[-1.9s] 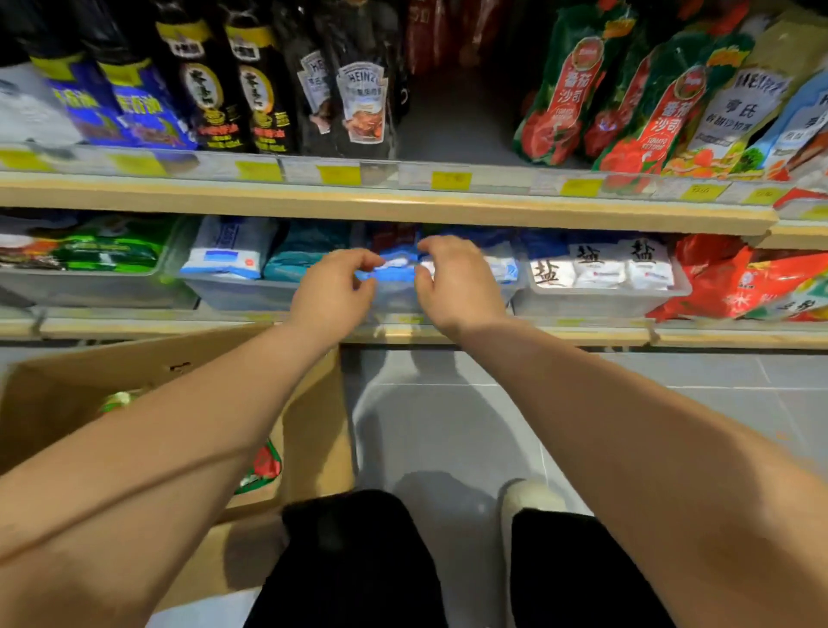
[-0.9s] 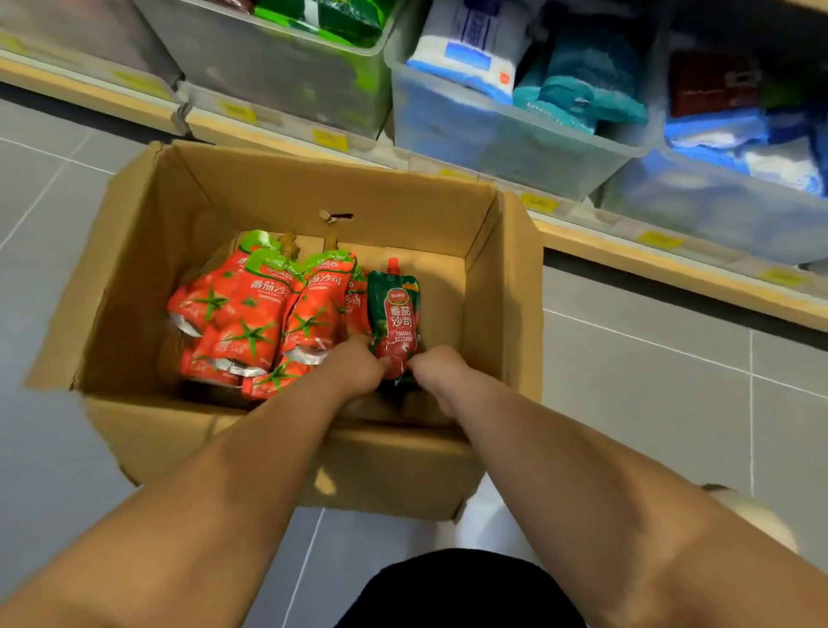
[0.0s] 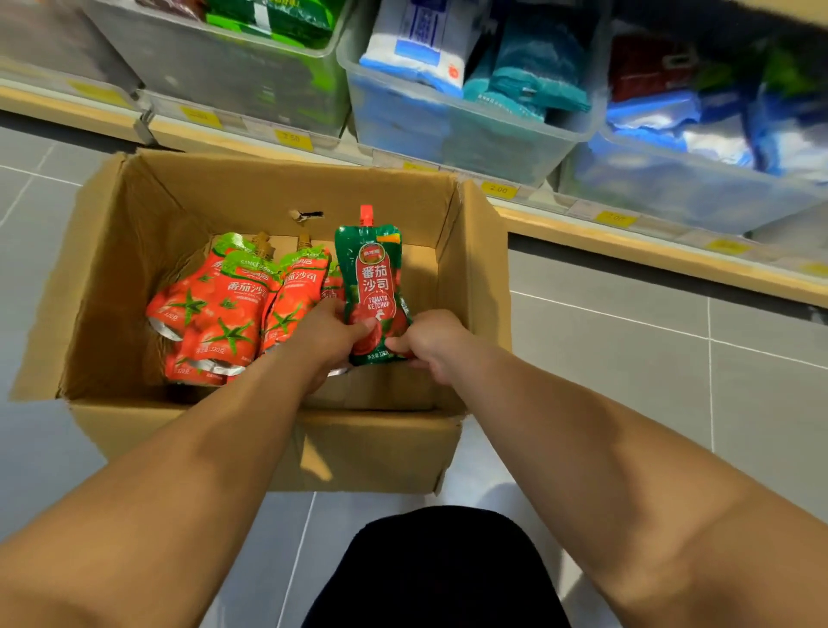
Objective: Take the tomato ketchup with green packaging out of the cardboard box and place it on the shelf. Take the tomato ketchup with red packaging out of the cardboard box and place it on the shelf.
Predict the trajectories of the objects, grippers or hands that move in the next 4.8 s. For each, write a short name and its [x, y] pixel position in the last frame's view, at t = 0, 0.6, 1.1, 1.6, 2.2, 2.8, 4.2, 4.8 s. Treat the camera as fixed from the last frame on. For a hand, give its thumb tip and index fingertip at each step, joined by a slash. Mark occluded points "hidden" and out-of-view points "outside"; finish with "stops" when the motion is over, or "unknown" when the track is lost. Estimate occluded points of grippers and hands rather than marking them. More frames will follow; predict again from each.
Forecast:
green ketchup pouch with red cap: [373, 289] [615, 73] outside outside outside outside stops
left hand: [374, 317]/[359, 306] [634, 155]/[597, 98] outside outside outside outside [208, 333]/[201, 326] [227, 308]/[212, 306]
right hand: [379, 345]/[395, 335] [622, 205]/[646, 158] outside outside outside outside [232, 339]/[237, 340] [234, 327]/[260, 323]

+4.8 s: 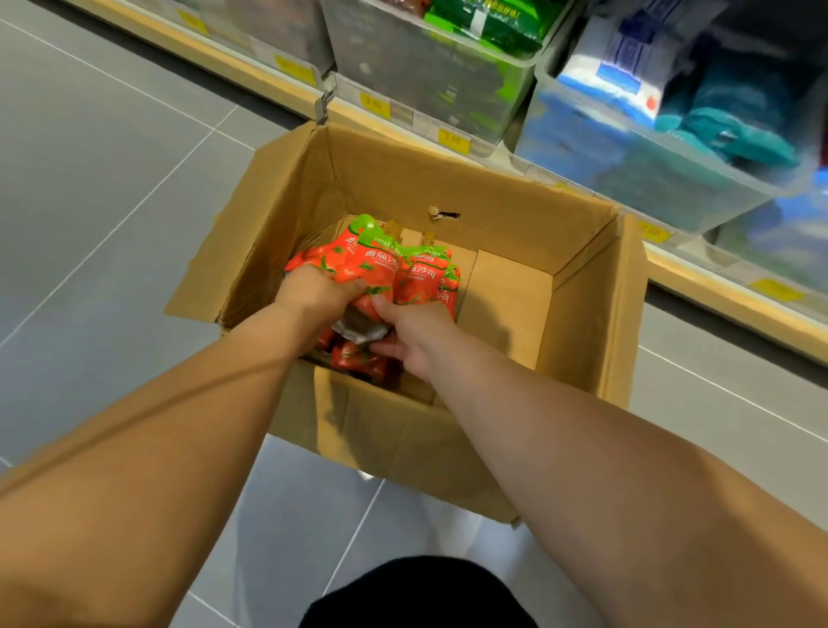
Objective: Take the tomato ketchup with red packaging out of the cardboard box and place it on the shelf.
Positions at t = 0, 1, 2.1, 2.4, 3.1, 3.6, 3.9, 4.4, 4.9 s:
red ketchup pouch with gold cap: [366, 282] hidden outside outside outside stops
red ketchup pouch with gold cap: [420, 278] [420, 278] [420, 278] [420, 278] [420, 278] [420, 278] [418, 285] [415, 298] [415, 301]
left hand: [367, 281]/[349, 276] outside outside outside outside outside [530, 260]/[525, 219] [403, 310]/[388, 298] [408, 288]/[387, 306]
right hand: [368, 300]/[384, 303] outside outside outside outside outside [639, 243]/[635, 207] [439, 334]/[439, 328] [415, 305]/[426, 311]

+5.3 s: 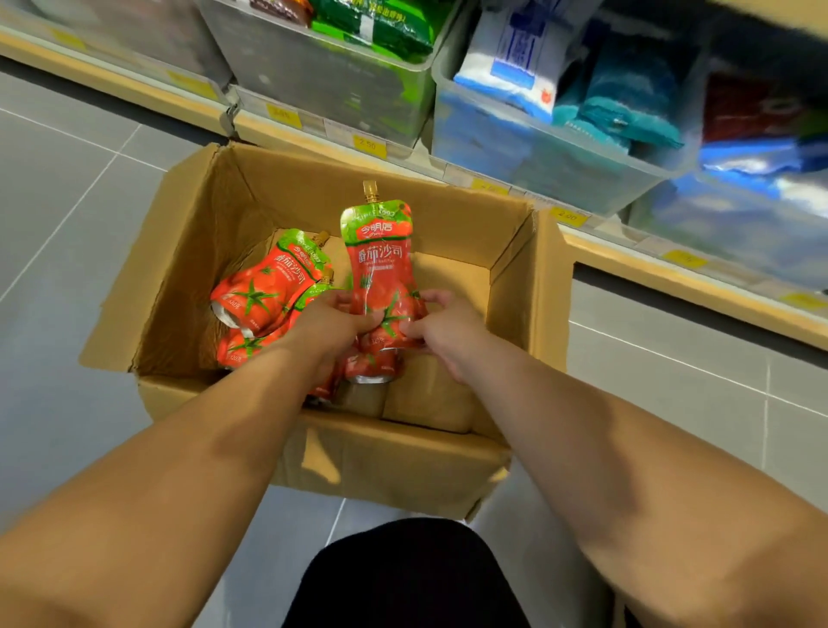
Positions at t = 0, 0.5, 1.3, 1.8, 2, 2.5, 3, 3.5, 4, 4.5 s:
red ketchup pouch with gold cap: [383, 274] [669, 110] outside outside outside outside outside stops
red ketchup pouch with gold cap: [373, 360] [373, 360] [373, 360] [373, 360] [373, 360] [373, 360] [373, 360] [373, 360] [373, 360] [373, 326]
left hand: [386, 313]/[366, 299] [612, 208]/[595, 160] outside outside outside outside outside [682, 214]/[696, 164] [365, 325]/[354, 307] [363, 331]/[358, 330]
right hand: [396, 330]/[414, 295] [622, 244]/[632, 196] outside outside outside outside outside [778, 190]/[760, 163] [427, 310]/[430, 292] [388, 357]/[393, 355]

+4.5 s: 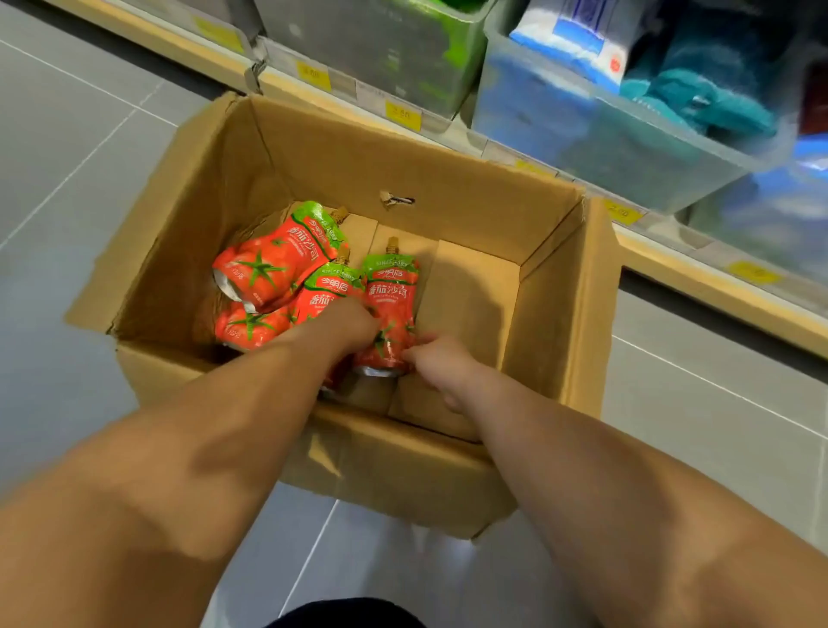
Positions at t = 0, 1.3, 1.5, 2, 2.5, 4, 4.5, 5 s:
red ketchup pouch with gold cap: [387, 315] [564, 208] [788, 116] hidden outside outside stops
left hand: [376, 319]/[370, 318] [543, 271]/[544, 224] [717, 195]/[731, 109] unknown
right hand: [400, 350]/[405, 349] [540, 310]/[547, 251] [705, 246]/[716, 215] outside outside outside outside/[810, 139] [371, 294]/[369, 277]

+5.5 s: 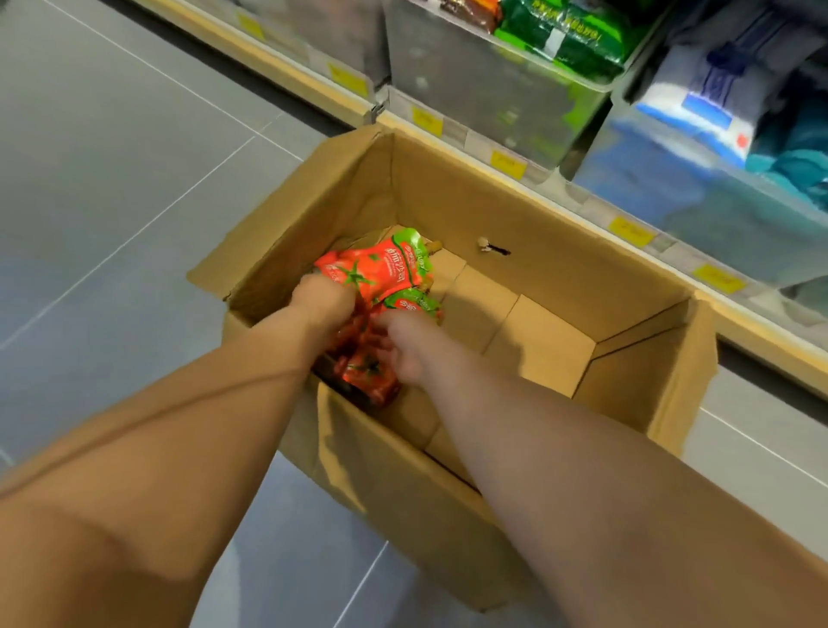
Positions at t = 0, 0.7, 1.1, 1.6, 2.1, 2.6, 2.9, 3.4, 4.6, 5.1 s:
red ketchup pouch with gold cap: [375, 269] [391, 275] [429, 291] [679, 191] outside outside outside outside outside outside
left hand: [354, 285]/[328, 285] [368, 273]/[359, 295] [417, 321]/[406, 322] [654, 304]/[609, 249] outside unknown
right hand: [369, 325]/[364, 321] [366, 288]/[363, 292] [416, 323]/[418, 319] [663, 328]/[666, 260] outside unknown

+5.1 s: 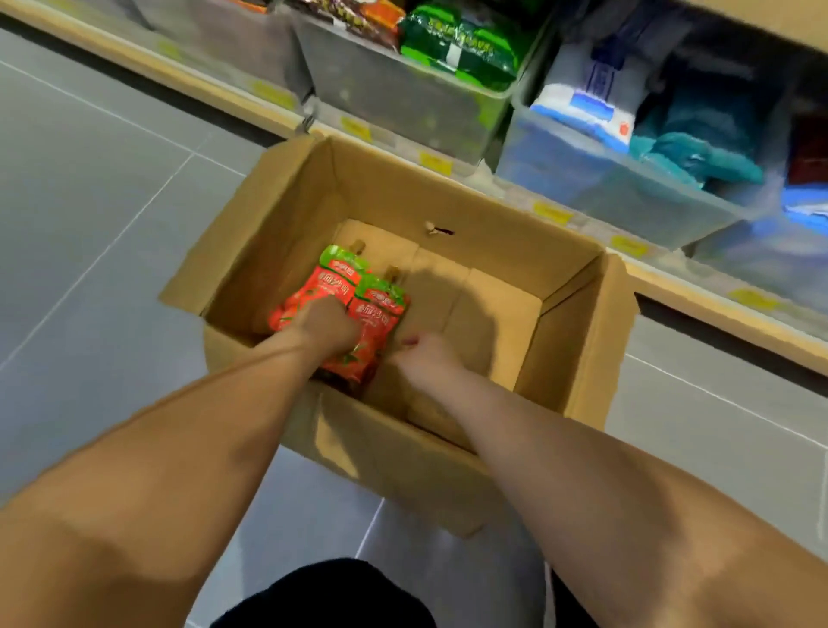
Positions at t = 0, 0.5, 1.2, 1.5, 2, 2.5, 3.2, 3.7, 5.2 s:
red ketchup pouch with gold cap: [369, 328] [371, 327] [469, 266] [649, 162] outside outside outside outside hidden
red ketchup pouch with gold cap: [318, 287] [318, 287] [318, 287] [318, 287] hidden hidden hidden hidden [339, 293]
left hand: [358, 323]/[343, 315] [361, 332]/[344, 344] [448, 306]/[440, 280] [589, 241]/[590, 186] outside outside outside outside [343, 314]/[329, 320]
right hand: [389, 356]/[393, 350] [347, 362]/[356, 360] [446, 332]/[460, 302] [594, 260]/[641, 213] outside outside outside outside [324, 334]/[329, 334]

